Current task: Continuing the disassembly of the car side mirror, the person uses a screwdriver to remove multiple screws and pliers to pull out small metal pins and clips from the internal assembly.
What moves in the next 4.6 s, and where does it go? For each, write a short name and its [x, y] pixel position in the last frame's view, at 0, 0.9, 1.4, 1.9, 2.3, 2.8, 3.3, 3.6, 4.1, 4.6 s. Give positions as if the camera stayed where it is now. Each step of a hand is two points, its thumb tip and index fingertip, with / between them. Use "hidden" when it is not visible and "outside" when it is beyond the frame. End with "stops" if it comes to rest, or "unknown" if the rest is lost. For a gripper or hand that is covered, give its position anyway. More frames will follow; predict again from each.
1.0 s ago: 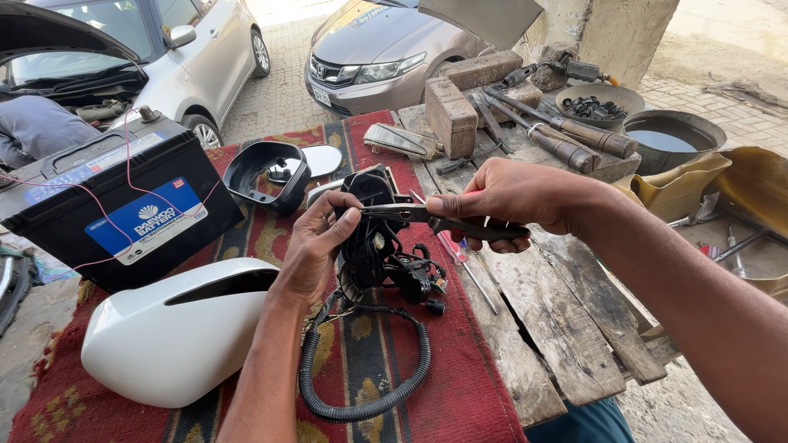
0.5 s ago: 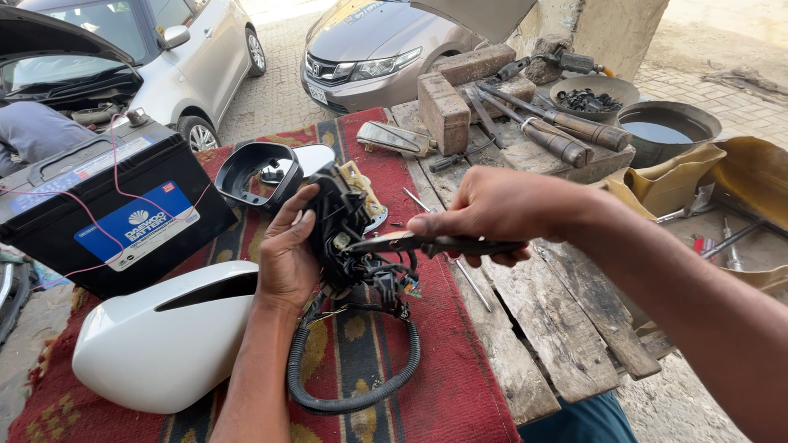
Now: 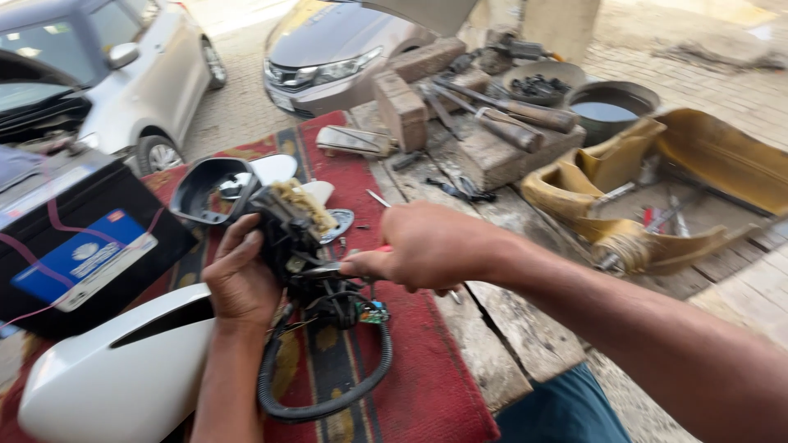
black side mirror mechanism with wiring harness: [299, 246] [298, 244] [294, 243] [294, 245] [292, 245] [294, 245] [295, 247] [292, 247] [285, 246] [274, 249]
long-nose pliers with red and black handles: [341, 267] hidden hidden [313, 289] [314, 291] [313, 291] [310, 295] [300, 294] [291, 276] [314, 218]
left hand: [258, 239]/[256, 216] [266, 240]/[266, 222] [264, 240]/[264, 222] [260, 239]/[258, 221] [256, 240]/[255, 221] [258, 240]/[257, 223] [257, 242]/[257, 224] [257, 240]/[257, 223] [251, 235]/[255, 218] [236, 236]/[236, 217]
right hand: [350, 262]/[405, 284] [316, 286]/[346, 287] [328, 282]/[348, 299] [350, 316]/[345, 321] [364, 307]/[360, 314] [359, 310]/[355, 316] [355, 314]/[352, 321] [357, 311]/[348, 306] [321, 273]/[331, 277] [357, 221]/[373, 243]

